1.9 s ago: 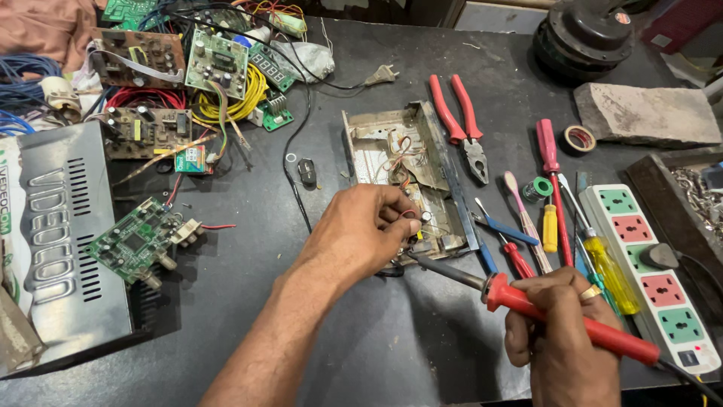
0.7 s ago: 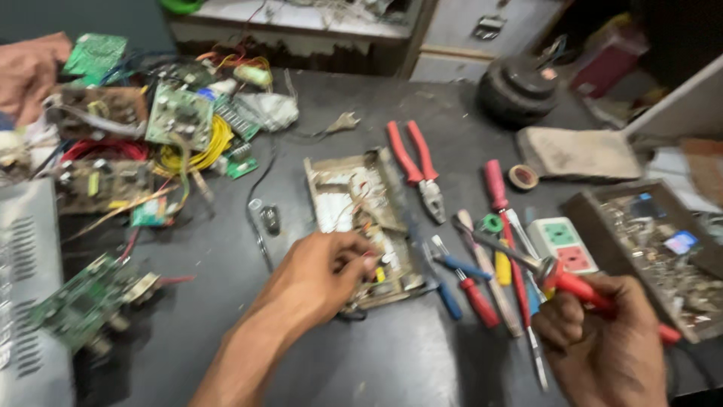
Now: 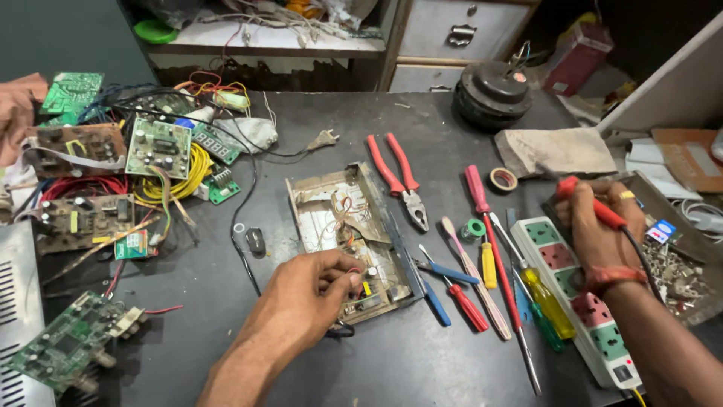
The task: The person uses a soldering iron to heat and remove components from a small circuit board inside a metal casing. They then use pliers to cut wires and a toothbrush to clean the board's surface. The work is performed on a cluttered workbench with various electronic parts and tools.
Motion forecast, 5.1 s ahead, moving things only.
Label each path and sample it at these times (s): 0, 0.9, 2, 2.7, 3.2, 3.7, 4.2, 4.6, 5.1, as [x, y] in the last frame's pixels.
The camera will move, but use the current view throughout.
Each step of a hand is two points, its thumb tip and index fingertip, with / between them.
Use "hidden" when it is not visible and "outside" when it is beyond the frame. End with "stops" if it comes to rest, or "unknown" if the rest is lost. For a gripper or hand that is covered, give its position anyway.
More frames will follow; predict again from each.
red-handled soldering iron: [578, 194] [603, 201] [460, 370] [454, 374] [457, 373] [461, 361] [472, 362] [464, 362] [465, 361]
left hand: [348, 280]/[358, 270] [352, 281]/[354, 273] [356, 287]/[358, 281] [356, 295]/[356, 284] stops
right hand: [577, 186]/[573, 192] [605, 206]/[589, 220] [459, 381]/[451, 358] [450, 381]/[445, 361] [453, 376]/[446, 360] [459, 361]/[455, 351] [470, 355]/[470, 347] [462, 360]/[459, 349] [462, 355]/[460, 347]

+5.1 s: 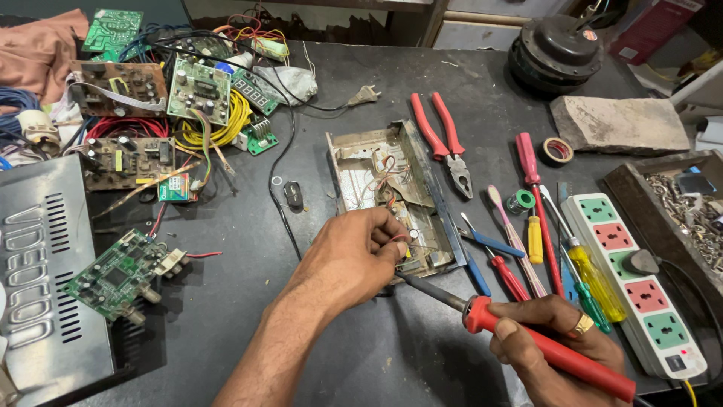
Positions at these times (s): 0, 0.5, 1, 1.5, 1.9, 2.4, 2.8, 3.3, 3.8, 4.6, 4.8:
red-handled soldering iron: [507, 330] [505, 329] [505, 328] [504, 332] [499, 335] [599, 341] outside [719, 193] [720, 200] outside outside
thin red and green wires: [401, 239] [401, 238] [401, 237] [402, 237] [402, 237] [398, 235] [397, 239] [400, 241] [403, 242] [393, 251] [397, 252]
left hand: [397, 252]/[400, 247] [399, 251]/[399, 244] [398, 254]/[400, 246] [397, 251]/[400, 245] [401, 253]/[400, 244] [393, 231]/[400, 234] [400, 223]/[398, 220] [404, 254]/[392, 239] [401, 237]/[393, 234] [373, 212]/[380, 215] [376, 212]/[375, 220]
right hand: [505, 323]/[502, 316] [505, 324]/[499, 317] [506, 324]/[502, 319] [502, 330]/[501, 326] [497, 329]/[499, 326] [623, 336]/[610, 333] outside/[704, 239] outside/[718, 181] outside/[708, 165] [412, 269]/[413, 248] [407, 269]/[414, 252]

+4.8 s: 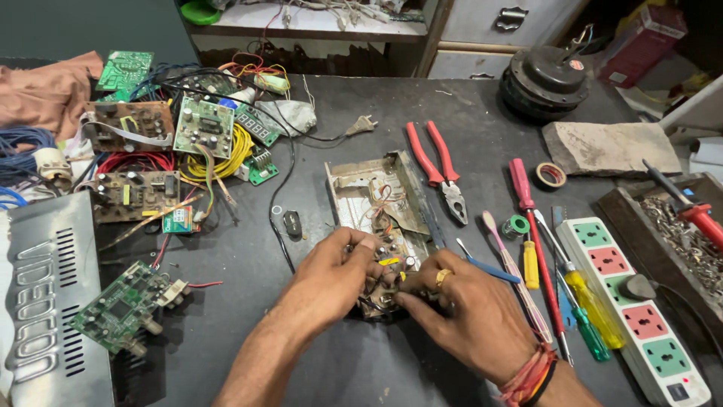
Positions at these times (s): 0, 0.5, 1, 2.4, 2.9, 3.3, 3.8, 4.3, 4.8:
black power cord with plug: [271, 217] [271, 217] [271, 217] [271, 217] [271, 217] [272, 219] [285, 233] stops
thin red and green wires: [390, 284] [418, 263] [409, 266] [408, 291] [402, 287] [405, 284] [442, 320] [421, 311] [462, 303]
left hand: [369, 243]/[369, 250] [393, 271]/[390, 257] [381, 266]/[391, 254] [364, 327]/[359, 272] [364, 314]/[347, 284] [360, 272]/[344, 277] outside/[457, 375] outside/[429, 401] [368, 305]/[339, 288]
right hand: [400, 302]/[405, 284] [438, 258]/[443, 251] [434, 269]/[429, 246] [423, 308]/[425, 287] [400, 323]/[403, 291] [401, 317]/[397, 280] [444, 332]/[434, 327] [413, 335]/[455, 328] [489, 295]/[493, 288]

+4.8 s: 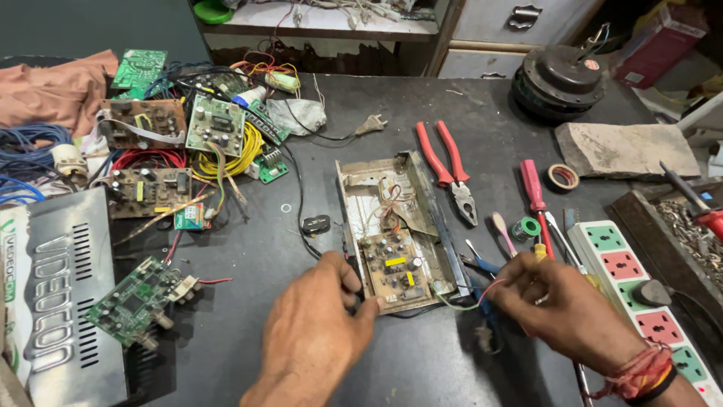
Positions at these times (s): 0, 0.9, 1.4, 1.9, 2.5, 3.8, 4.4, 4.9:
blue-handled wire cutters: [480, 272] [480, 272] [481, 274] [484, 271] [498, 273] [474, 333] [468, 338] [463, 328]
thin red and green wires: [472, 304] [454, 303] [464, 303] [464, 303] [464, 303] [464, 303] [464, 303] hidden
left hand: [377, 304]/[349, 286] [370, 309]/[365, 296] [404, 311]/[380, 312] outside [520, 370]/[513, 359] [406, 314]/[389, 228] [414, 309]/[386, 233] [414, 307]/[386, 234]
right hand: [499, 297]/[503, 290] [482, 294]/[473, 284] [503, 289]/[517, 286] [488, 281]/[506, 270] [520, 277]/[515, 260] [461, 360]/[461, 306] [453, 360]/[469, 325] [444, 348]/[457, 317]

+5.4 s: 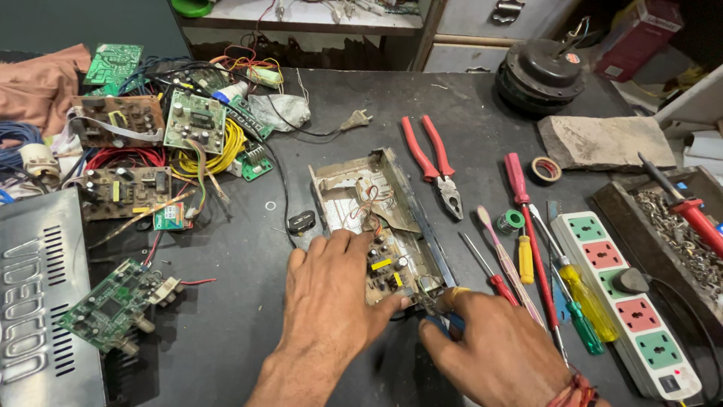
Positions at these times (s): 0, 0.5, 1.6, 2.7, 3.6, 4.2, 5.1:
right hand: [430, 332]/[450, 312] [436, 330]/[447, 317] [427, 331]/[449, 320] [430, 330]/[447, 318] [444, 329]/[457, 319] [417, 308]/[458, 302] [436, 323]/[464, 307]

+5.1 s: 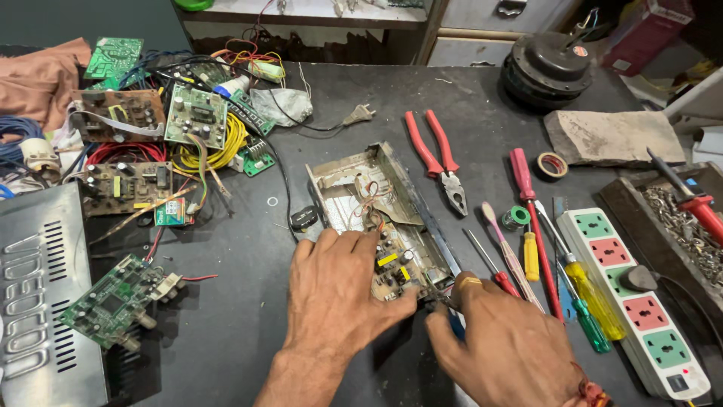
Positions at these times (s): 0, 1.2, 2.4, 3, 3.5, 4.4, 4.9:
blue-handled wire cutters: [450, 311] [444, 309] [449, 300] [462, 318] [442, 345] [431, 342] [429, 344]
open metal casing with circuit board: [382, 224] [379, 225] [378, 224] [376, 225] [373, 234] [366, 235] [364, 232]
left hand: [412, 288]/[376, 227] [412, 288]/[374, 241] [411, 289]/[374, 239] [414, 283]/[372, 240] [416, 296]/[375, 249] [413, 292]/[367, 263] [414, 294]/[365, 268]
right hand: [441, 319]/[470, 304] [424, 310]/[460, 311] [430, 310]/[466, 303] [449, 327]/[454, 301] [419, 352]/[427, 325] [414, 349]/[434, 329] [412, 352]/[438, 334]

